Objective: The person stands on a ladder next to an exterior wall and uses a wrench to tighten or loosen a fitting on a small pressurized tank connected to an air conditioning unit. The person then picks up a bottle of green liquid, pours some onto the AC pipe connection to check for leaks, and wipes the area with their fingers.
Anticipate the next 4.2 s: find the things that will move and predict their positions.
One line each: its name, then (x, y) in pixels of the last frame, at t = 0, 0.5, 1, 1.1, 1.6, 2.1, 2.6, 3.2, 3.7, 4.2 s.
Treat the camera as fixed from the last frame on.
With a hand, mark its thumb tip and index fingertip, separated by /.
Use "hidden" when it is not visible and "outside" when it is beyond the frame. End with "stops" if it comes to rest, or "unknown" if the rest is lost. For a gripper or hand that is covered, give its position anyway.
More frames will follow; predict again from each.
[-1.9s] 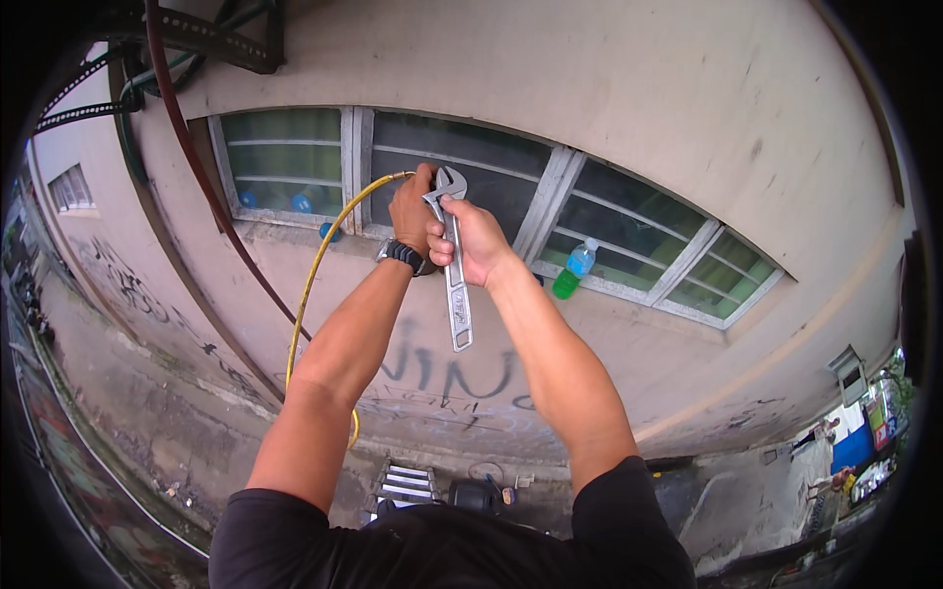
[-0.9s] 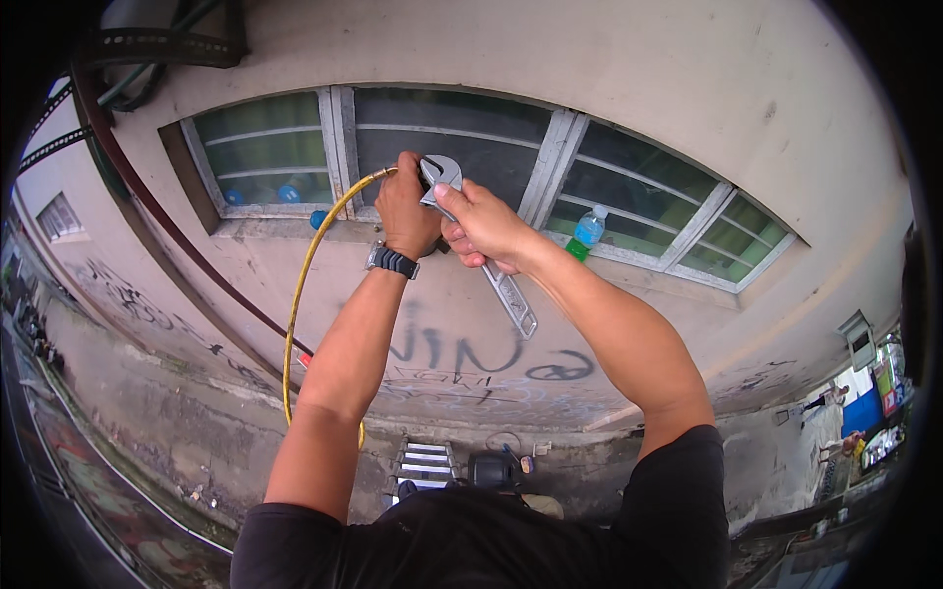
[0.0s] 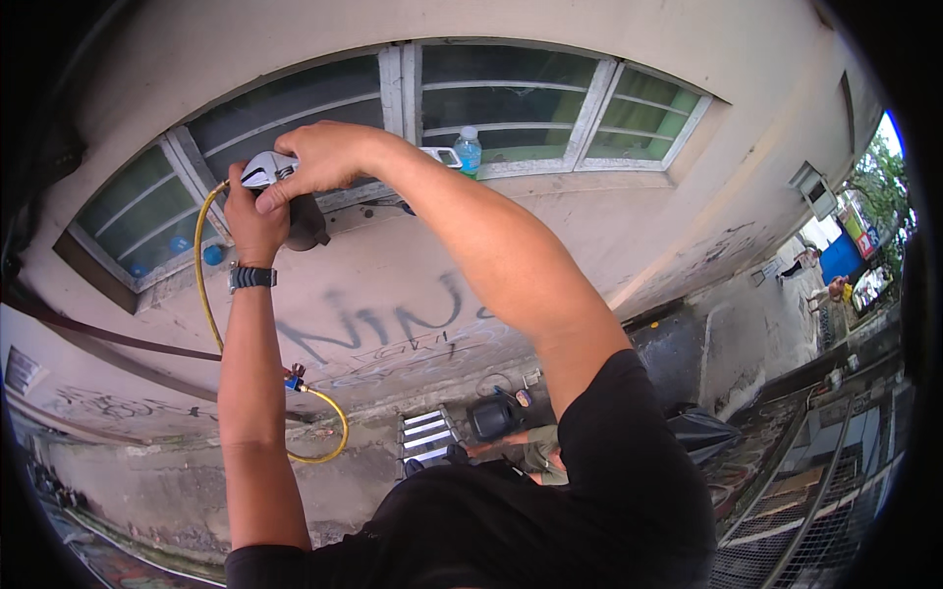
silver adjustable wrench: (351, 165) (517, 196) (540, 184) (535, 185) (544, 190) (533, 190) stops
small dark brown gas cylinder: (296, 214) (292, 201) (288, 194) (283, 195) (288, 204) (294, 193) (291, 185) (274, 196) (279, 193) (281, 198)
red pressure gauge manifold with hoses: (293, 378) (293, 378) (293, 378) (293, 378) (293, 378) (293, 378) (293, 378) (260, 373) (343, 375) (350, 387)
left hand: (279, 179)/(256, 166) (267, 159)/(248, 157) (263, 148)/(243, 148) (260, 148)/(240, 148) (277, 131)/(255, 131) (287, 122)/(261, 123) (272, 214)/(240, 191) (286, 368)/(277, 357) (354, 408)/(342, 380) (374, 424)/(350, 397)
right hand: (262, 219)/(299, 176) (502, 207)/(487, 190) (539, 189)/(520, 182) (533, 186)/(520, 182) (542, 205)/(539, 187) (289, 210)/(301, 127) (264, 176)/(287, 121) (249, 186)/(271, 128) (251, 176)/(274, 118) (250, 177)/(274, 118)

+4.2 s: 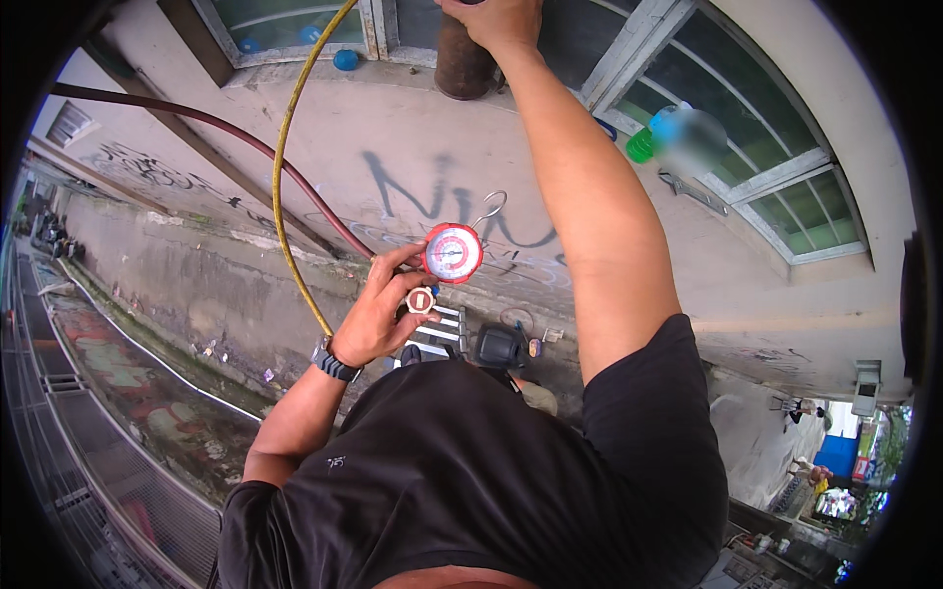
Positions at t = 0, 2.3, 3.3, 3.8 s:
red pressure gauge manifold with hoses: (439, 269) (451, 319) (446, 323) (443, 332)
left hand: (437, 318)/(432, 279) (438, 318)/(450, 300) (447, 340)/(439, 315) (446, 344)/(438, 322)

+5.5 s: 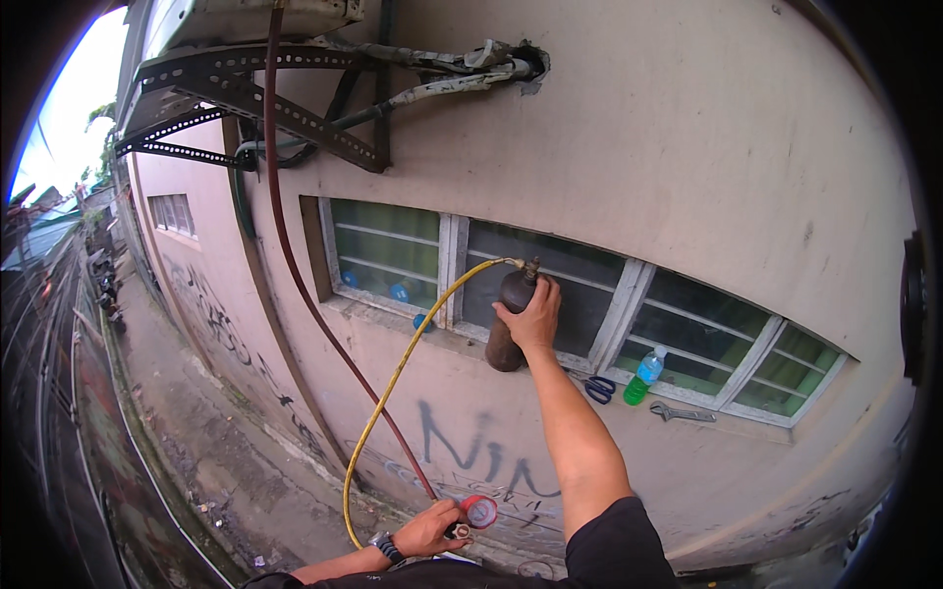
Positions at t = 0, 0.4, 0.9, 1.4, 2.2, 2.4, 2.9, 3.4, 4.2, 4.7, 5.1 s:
red pressure gauge manifold with hoses: (471, 518) (472, 514) (472, 507) (470, 487) (472, 485) (470, 491) (471, 498) stops
left hand: (467, 541)/(464, 524) (469, 539)/(465, 519) (467, 531)/(464, 511) (466, 513)/(458, 492) (468, 514)/(459, 492) (468, 517)/(461, 495) (470, 521)/(465, 500) (470, 523)/(465, 503) stops

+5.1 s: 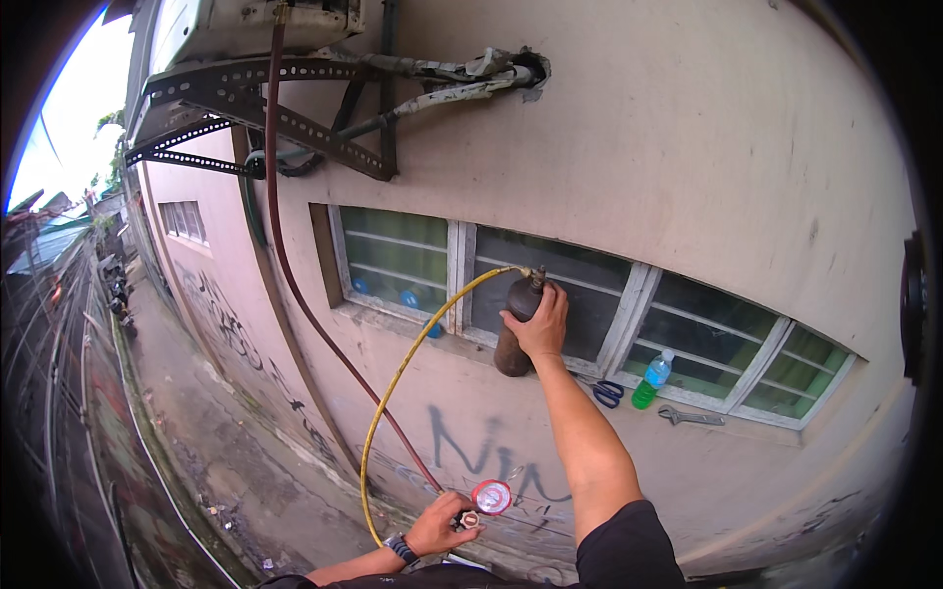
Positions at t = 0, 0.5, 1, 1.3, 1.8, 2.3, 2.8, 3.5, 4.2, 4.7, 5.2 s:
red pressure gauge manifold with hoses: (482, 505) (481, 505) (477, 508) (476, 508) (478, 509) (477, 503) (478, 493) (481, 480) (477, 501) (474, 503) (479, 510)

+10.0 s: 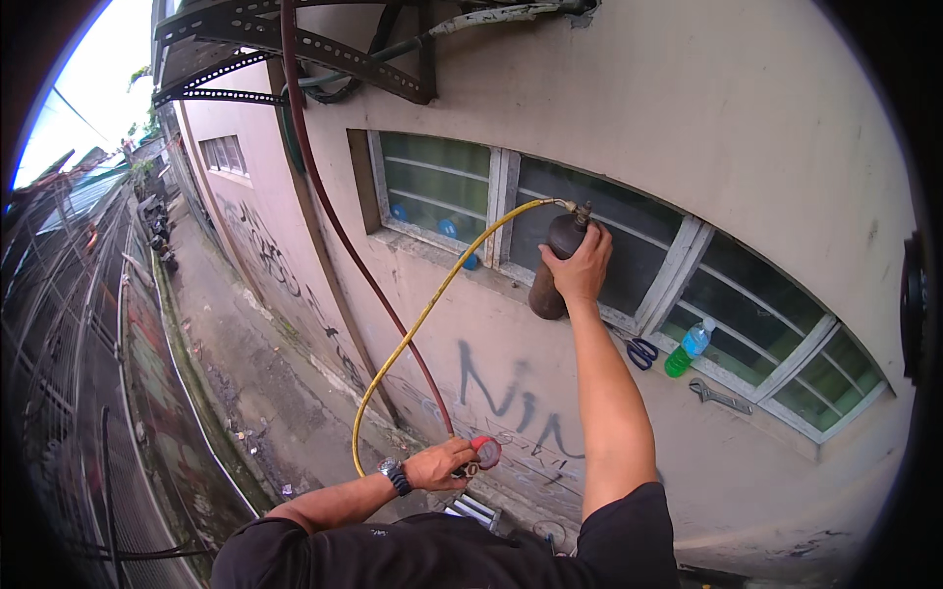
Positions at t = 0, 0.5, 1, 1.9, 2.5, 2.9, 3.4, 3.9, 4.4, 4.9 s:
red pressure gauge manifold with hoses: (477, 458) (480, 458) (469, 457) (467, 451) (471, 453) (467, 454) (474, 447) (450, 443) (460, 442) (463, 432)
left hand: (465, 482)/(478, 458) (474, 481)/(477, 455) (462, 482)/(473, 458) (462, 484)/(460, 460) (463, 479)/(464, 457) (460, 491)/(452, 461) (470, 480)/(462, 448) (451, 471)/(451, 449) (447, 464)/(454, 439) (453, 455)/(453, 426)
right hand: (545, 247)/(588, 221) (544, 247)/(588, 221) (550, 248)/(595, 222) (532, 246)/(573, 216) (534, 242)/(576, 210) (530, 241)/(572, 210) (526, 243)/(567, 211) (527, 241)/(567, 209) stops

